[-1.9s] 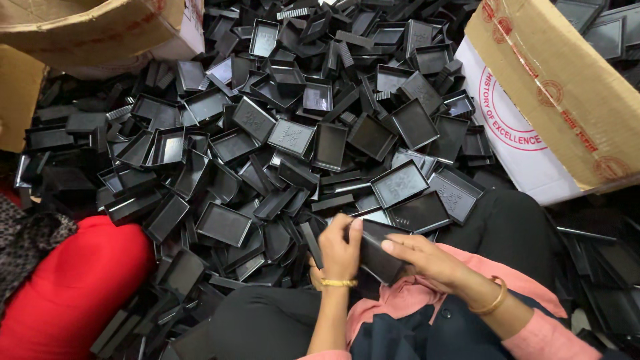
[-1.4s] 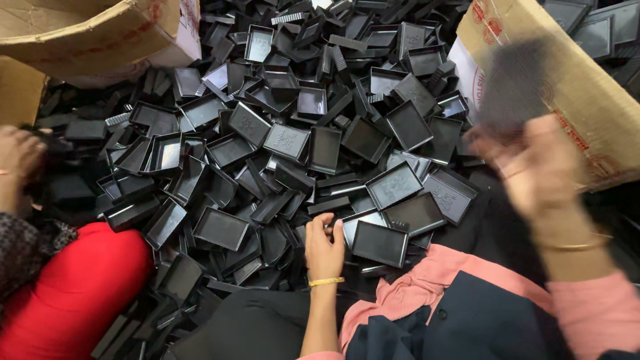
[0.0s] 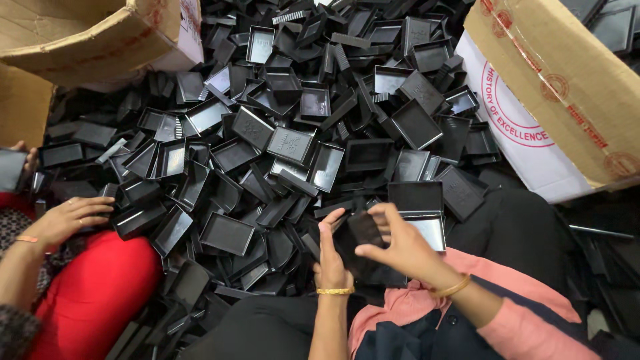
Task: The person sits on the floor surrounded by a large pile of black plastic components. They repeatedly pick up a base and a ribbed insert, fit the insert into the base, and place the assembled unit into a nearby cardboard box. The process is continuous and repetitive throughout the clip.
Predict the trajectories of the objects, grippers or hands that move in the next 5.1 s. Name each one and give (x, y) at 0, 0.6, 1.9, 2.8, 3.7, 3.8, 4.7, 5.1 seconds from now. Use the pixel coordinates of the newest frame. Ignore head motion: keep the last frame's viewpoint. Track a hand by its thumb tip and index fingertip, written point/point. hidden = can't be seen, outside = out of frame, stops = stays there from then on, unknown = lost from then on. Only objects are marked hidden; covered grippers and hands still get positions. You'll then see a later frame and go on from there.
black ribbed plastic insert: (366, 231) (360, 243) hidden hidden hidden hidden hidden hidden
black plastic base tray: hidden hidden (357, 246) (358, 246) (357, 266) (356, 269) hidden hidden
black ribbed plastic insert: hidden hidden (376, 225) (371, 242) (361, 257) (359, 260) hidden hidden
left hand: (320, 224)/(341, 211) (326, 226)/(343, 211) (347, 248)/(354, 234) (352, 234)/(350, 215) (327, 227)/(331, 244) (326, 227)/(330, 244) (352, 201)/(348, 192) (358, 170)/(355, 154)
right hand: (361, 252)/(370, 218) (355, 269)/(364, 225) (387, 229)/(386, 214) (365, 263)/(382, 210) (367, 282)/(372, 257) (368, 283)/(374, 262) (421, 194)/(410, 175) (408, 193)/(392, 172)

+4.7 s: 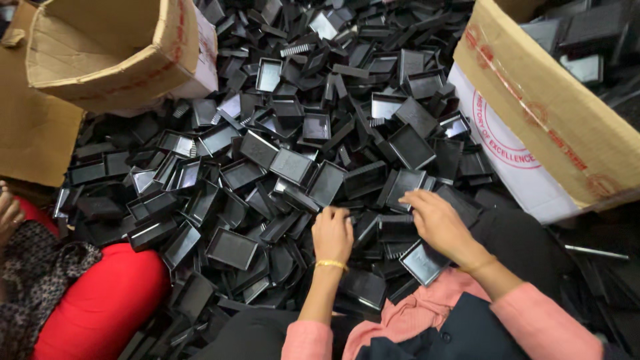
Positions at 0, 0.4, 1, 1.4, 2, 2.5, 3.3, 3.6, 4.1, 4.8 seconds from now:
black plastic base tray: hidden (352, 166) (353, 244) (355, 268) (367, 236) (378, 273) (376, 258) (373, 254) (363, 269) (405, 191)
black ribbed plastic insert: hidden (396, 197) (381, 240) (383, 250) (378, 232) (373, 273) (381, 251) (380, 248) (368, 267) (407, 188)
left hand: (350, 219)/(347, 210) (357, 189)/(353, 175) (353, 258)/(352, 239) (335, 254)/(339, 227) (357, 231)/(357, 219) (348, 238)/(361, 244) (350, 229)/(361, 225) (337, 228)/(353, 223) (334, 234)/(356, 231) (342, 220)/(346, 224)
right hand: (416, 212)/(404, 195) (404, 211)/(389, 191) (377, 259)/(388, 243) (376, 265)/(379, 231) (389, 251)/(387, 210) (375, 262)/(364, 243) (376, 256)/(374, 232) (375, 260)/(375, 225) (370, 270)/(364, 242) (428, 202)/(431, 203)

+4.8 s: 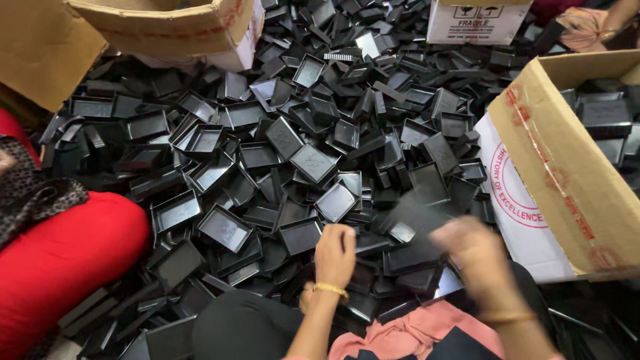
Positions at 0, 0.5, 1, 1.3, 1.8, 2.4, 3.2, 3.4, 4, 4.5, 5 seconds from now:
black plastic base tray: hidden hidden (332, 243) (356, 267) (335, 250) (342, 254) hidden hidden hidden hidden hidden
black ribbed plastic insert: hidden hidden (404, 197) (381, 233) (341, 243) (348, 250) hidden hidden hidden hidden hidden
black plastic base tray: (301, 236) (301, 236) (301, 236) (301, 236) (301, 236) (301, 236) (316, 239) (313, 236) (296, 218) (334, 237) (340, 248)
left hand: (348, 232)/(349, 236) (358, 244)/(355, 228) (303, 224)/(322, 213) (338, 230)/(351, 229) (311, 224)/(331, 214) (308, 230)/(337, 223) (302, 215)/(299, 213) (300, 222)/(293, 219) (300, 226)/(286, 202) (342, 241)/(331, 204) (324, 223)/(329, 216)
right hand: (440, 236)/(440, 238) (404, 180)/(427, 145) (397, 238)/(382, 206) (404, 235)/(399, 214) (356, 272)/(356, 249) (349, 286)/(357, 258) (584, 198)/(563, 186) (392, 224)/(389, 211) (354, 244)/(363, 230) (361, 260)/(361, 234) (357, 260)/(367, 224)

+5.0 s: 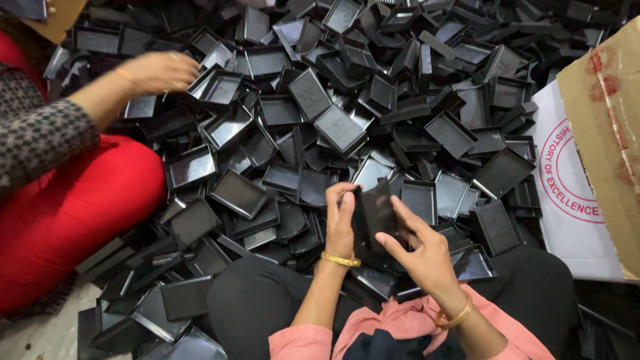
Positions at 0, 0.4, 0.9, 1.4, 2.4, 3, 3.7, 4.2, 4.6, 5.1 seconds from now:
black plastic base tray: (366, 226) (364, 234) (376, 238) outside hidden hidden hidden hidden hidden hidden
black ribbed plastic insert: (380, 218) (370, 231) (378, 230) (633, 143) hidden hidden hidden hidden hidden hidden
black embossed plastic tray: (339, 128) (339, 128) (339, 128) (338, 124) (363, 236) (370, 239) (390, 264) (393, 260) hidden hidden
black plastic tray half: hidden hidden hidden hidden (402, 216) (378, 239) (393, 263) (388, 270) hidden hidden
black ribbed plastic insert: hidden hidden hidden hidden (318, 168) (318, 168) (318, 168) (318, 168) (321, 169) (370, 236)
left hand: (348, 195)/(353, 187) (351, 199)/(368, 191) (360, 198)/(348, 212) (362, 121)/(343, 114) (352, 220)/(350, 197) (364, 207)/(376, 192) (365, 212)/(382, 228) (368, 208)/(372, 221) (349, 179)/(348, 174) (348, 207)/(370, 198)
right hand: (380, 238)/(394, 200) (376, 248)/(374, 218) (389, 246)/(381, 232) (628, 197)/(612, 183) (399, 219)/(399, 200) (381, 257)/(384, 220) (402, 273)/(383, 245) (393, 285)/(405, 271) (627, 184)/(603, 160) (445, 215)/(451, 193)

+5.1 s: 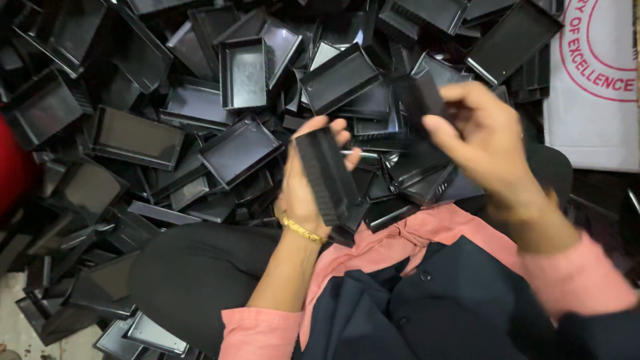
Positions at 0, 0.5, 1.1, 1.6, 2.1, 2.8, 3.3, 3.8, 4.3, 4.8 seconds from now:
black ribbed plastic insert: (326, 175) (350, 178) (350, 170) hidden hidden hidden hidden hidden hidden hidden
black plastic base tray: (420, 102) (390, 155) (355, 164) hidden hidden hidden hidden hidden hidden hidden
black ribbed plastic insert: hidden hidden hidden hidden (294, 137) (336, 102) (360, 145) (355, 154) (348, 159) (372, 175)
black plastic base tray: (340, 78) (340, 78) (340, 78) (340, 78) (338, 90) (401, 135) (377, 135) (363, 152) (359, 166) (364, 184)
left hand: (294, 134)/(325, 113) (328, 138)/(357, 121) (345, 125)/(317, 145) (289, 96)/(258, 68) (299, 132)/(266, 104) (348, 135)/(326, 91) (341, 114)/(358, 100) (320, 117)/(349, 103) (309, 110)/(340, 89) (344, 110)/(354, 119)
right hand: (427, 126)/(436, 92) (380, 184)/(396, 134) (368, 191)/(371, 161) unknown

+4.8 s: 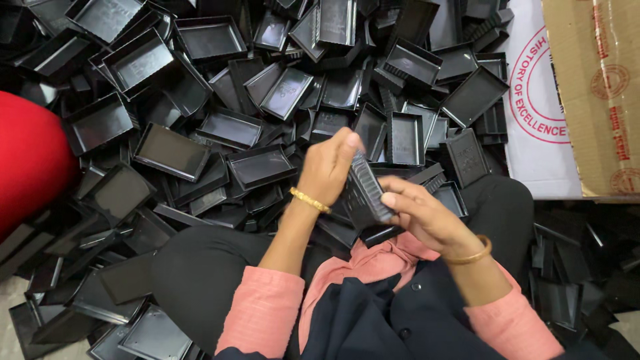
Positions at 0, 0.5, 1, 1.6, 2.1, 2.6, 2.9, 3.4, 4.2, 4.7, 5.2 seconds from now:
black ribbed plastic insert: (368, 190) (496, 96) hidden hidden hidden hidden hidden hidden hidden hidden hidden
black plastic base tray: (361, 197) (492, 99) hidden hidden hidden hidden hidden hidden hidden hidden hidden
black plastic base tray: (260, 167) (257, 168) (348, 170) (324, 169) (354, 187) (466, 84) hidden hidden hidden hidden hidden
black ribbed plastic insert: (366, 134) (366, 134) (367, 132) (347, 175) (366, 181) (475, 80) hidden hidden hidden hidden hidden
black plastic base tray: hidden (346, 202) (346, 202) (346, 202) (346, 202) (346, 202) (340, 196) (358, 180) (354, 195) (364, 190) hidden
black ribbed plastic insert: hidden hidden hidden hidden hidden (413, 189) (413, 189) (410, 182) (359, 191) (366, 179) hidden
black ribbed plastic insert: hidden hidden hidden hidden hidden hidden hidden (367, 133) (367, 133) (367, 133) (352, 137)
left hand: (347, 134)/(353, 145) (334, 162)/(317, 160) (332, 168)/(325, 142) (290, 143)/(319, 130) (338, 146)/(340, 146) (337, 148)/(329, 156) (355, 178)/(357, 174) (350, 177)/(354, 141) (337, 147)/(362, 148) (327, 136)/(342, 151) (345, 151)/(344, 128)
right hand: (380, 197)/(362, 185) (509, 129)/(502, 132) (370, 152)/(382, 118) (342, 206)/(361, 171) (373, 189)/(355, 176) (485, 135)/(478, 134) (529, 128)/(518, 125) (427, 180)/(430, 157) (371, 215)/(367, 185) (386, 204)/(402, 194) (397, 183)/(401, 159)

